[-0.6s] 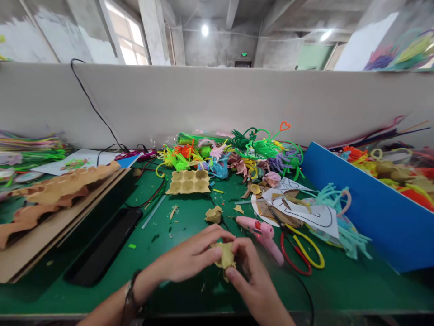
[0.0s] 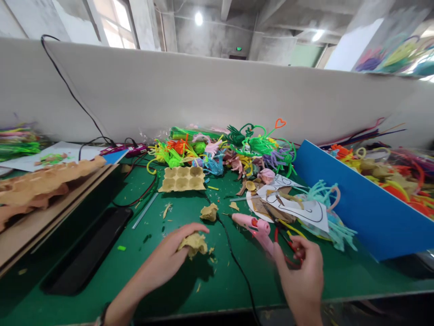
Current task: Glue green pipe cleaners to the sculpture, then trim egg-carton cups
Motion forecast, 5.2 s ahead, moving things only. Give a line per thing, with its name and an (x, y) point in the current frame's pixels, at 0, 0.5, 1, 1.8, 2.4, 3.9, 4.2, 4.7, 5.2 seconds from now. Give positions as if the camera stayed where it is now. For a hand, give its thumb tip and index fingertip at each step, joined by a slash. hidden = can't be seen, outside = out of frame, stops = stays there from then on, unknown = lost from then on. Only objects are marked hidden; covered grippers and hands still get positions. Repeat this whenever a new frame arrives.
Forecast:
tan egg-carton cup: (194, 244) (207, 226) (170, 211) (189, 214) (195, 184) (193, 233) (193, 231) (185, 221) (193, 230)
rough tan egg-carton piece: (209, 213) (208, 205) (160, 194) (157, 201) stops
red and yellow scissors: (288, 235) (288, 235) (282, 227) (289, 236) (292, 238) (213, 261) (213, 258) (210, 250) (213, 253)
pink hot glue gun: (259, 229) (254, 226) (240, 214) stops
left hand: (186, 248)/(206, 230) (195, 222)/(213, 215) (166, 204)/(169, 196) (180, 204)/(191, 203) (185, 184)/(196, 178) (187, 247)/(187, 225) (188, 247)/(189, 224) (178, 231)/(187, 221) (184, 238)/(198, 222)
right hand: (278, 241)/(287, 239) (261, 248)/(259, 241) (279, 233)/(279, 228) (294, 249)/(300, 253) (266, 240)/(270, 248) (179, 299)/(196, 253) (187, 275)/(202, 258) (198, 256)/(209, 264) (199, 257)/(208, 257)

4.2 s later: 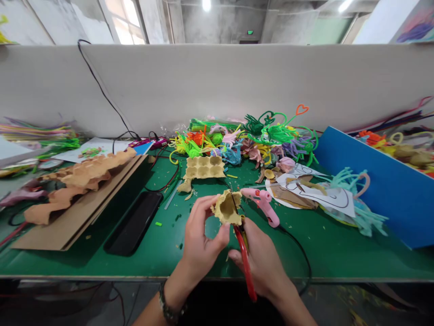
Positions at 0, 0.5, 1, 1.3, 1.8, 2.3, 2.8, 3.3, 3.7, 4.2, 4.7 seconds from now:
tan egg-carton cup: (227, 207) (216, 200) (225, 208) (220, 202) (217, 204) (223, 210) (223, 211) (222, 206) (226, 211) (220, 211) (227, 216)
red and yellow scissors: (240, 235) (235, 230) (238, 233) (235, 228) (239, 223) (237, 237) (239, 236) (238, 233) (240, 234) (239, 236) (243, 236)
left hand: (223, 220)/(223, 201) (212, 208)/(217, 201) (218, 214)/(228, 201) (211, 203)/(221, 211) (218, 209)/(220, 211) (219, 208)/(227, 213) (220, 209)/(230, 212) (218, 213)/(216, 209) (221, 217)/(222, 213) (213, 214)/(217, 224) (218, 220)/(222, 227)
right hand: (222, 244)/(231, 234) (227, 232)/(237, 240) (228, 233)/(236, 235) (225, 227)/(235, 235) (224, 236)/(235, 234) (216, 254)/(234, 237) (226, 235)/(239, 242) (228, 233)/(236, 238) (225, 237)/(238, 235) (227, 238)/(238, 245) (227, 239)/(237, 233)

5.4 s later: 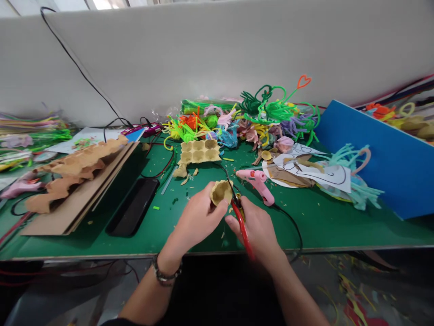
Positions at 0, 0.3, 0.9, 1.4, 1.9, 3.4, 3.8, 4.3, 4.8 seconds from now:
tan egg-carton cup: (222, 192) (220, 192) (221, 192) (220, 187) (224, 195) (223, 193) (229, 201) (222, 200) (224, 200)
red and yellow scissors: (238, 209) (237, 210) (238, 212) (240, 210) (241, 213) (240, 213) (242, 219) (240, 217) (239, 217)
left hand: (223, 200)/(226, 198) (222, 198)/(226, 192) (222, 200)/(226, 199) (220, 189)/(217, 178) (224, 201)/(225, 202) (223, 197)/(222, 190) (227, 208)/(230, 203) (221, 206)/(224, 208) (220, 202)/(225, 195)
right hand: (225, 214)/(236, 215) (219, 224)/(235, 213) (221, 220)/(240, 217) (230, 212)/(241, 219) (226, 219)/(239, 213) (225, 213)/(241, 223) (222, 223)/(235, 211) (223, 218)/(241, 224) (219, 221)/(235, 212)

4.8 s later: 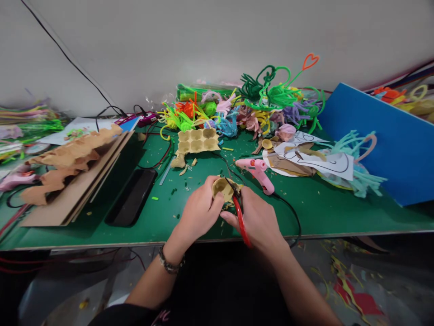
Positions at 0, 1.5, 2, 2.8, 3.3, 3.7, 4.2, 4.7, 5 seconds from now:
tan egg-carton cup: (223, 189) (211, 183) (212, 186) (221, 188) (221, 188) (212, 184) (218, 189) (213, 190) (213, 195)
left hand: (219, 192)/(224, 185) (213, 186)/(220, 172) (214, 186)/(224, 174) (227, 194)/(226, 174) (225, 194)/(229, 180) (215, 191)/(220, 177) (223, 196)/(225, 180) (210, 184)/(220, 188) (214, 190)/(220, 198)
right hand: (218, 210)/(235, 201) (219, 235)/(222, 208) (224, 239)/(228, 217) (229, 229)/(228, 212) (229, 216)/(231, 217) (228, 225)/(234, 212) (223, 222)/(237, 216) (221, 222)/(240, 209) (218, 225)/(242, 215)

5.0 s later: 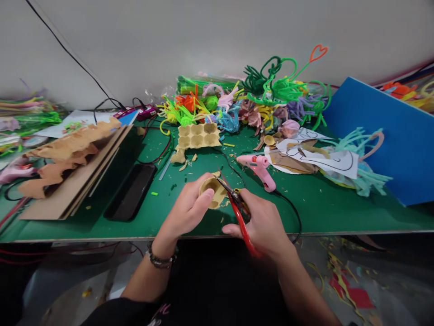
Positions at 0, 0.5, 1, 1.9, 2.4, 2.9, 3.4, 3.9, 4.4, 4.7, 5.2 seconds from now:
tan egg-carton cup: (213, 191) (212, 189) (214, 184) (216, 175) (224, 177) (226, 185) (228, 187) (226, 202) (219, 196) (221, 180) (221, 166)
red and yellow scissors: (238, 206) (243, 200) (237, 210) (247, 196) (244, 198) (248, 201) (253, 199) (252, 215) (261, 204) (245, 200) (242, 189)
left hand: (214, 187)/(220, 195) (208, 179)/(221, 187) unknown
right hand: (218, 222)/(242, 212) (226, 217)/(244, 210) (221, 226)/(241, 219) (234, 214)/(240, 211) (228, 223)/(233, 195) (229, 216)/(248, 207) (241, 217)/(255, 214) (233, 235)/(255, 222) (251, 235)/(251, 213) (240, 229)/(241, 212) (225, 202)/(244, 197)

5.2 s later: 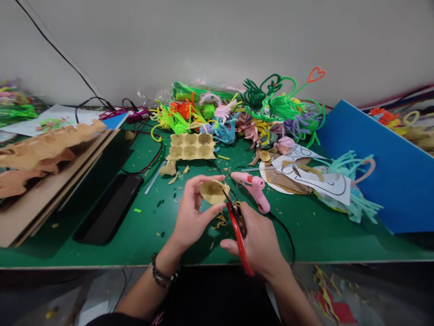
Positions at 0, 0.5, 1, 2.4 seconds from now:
tan egg-carton cup: (214, 191) (210, 206) (206, 232) (203, 206)
red and yellow scissors: (235, 216) (239, 231) (237, 254) (233, 219)
left hand: (225, 203)/(211, 183) (226, 218)/(205, 197) (222, 245)/(203, 218) (221, 213)/(202, 192)
right hand: (216, 234)/(237, 224) (220, 246)/(239, 241) (220, 263)/(235, 259) (224, 249)/(224, 229)

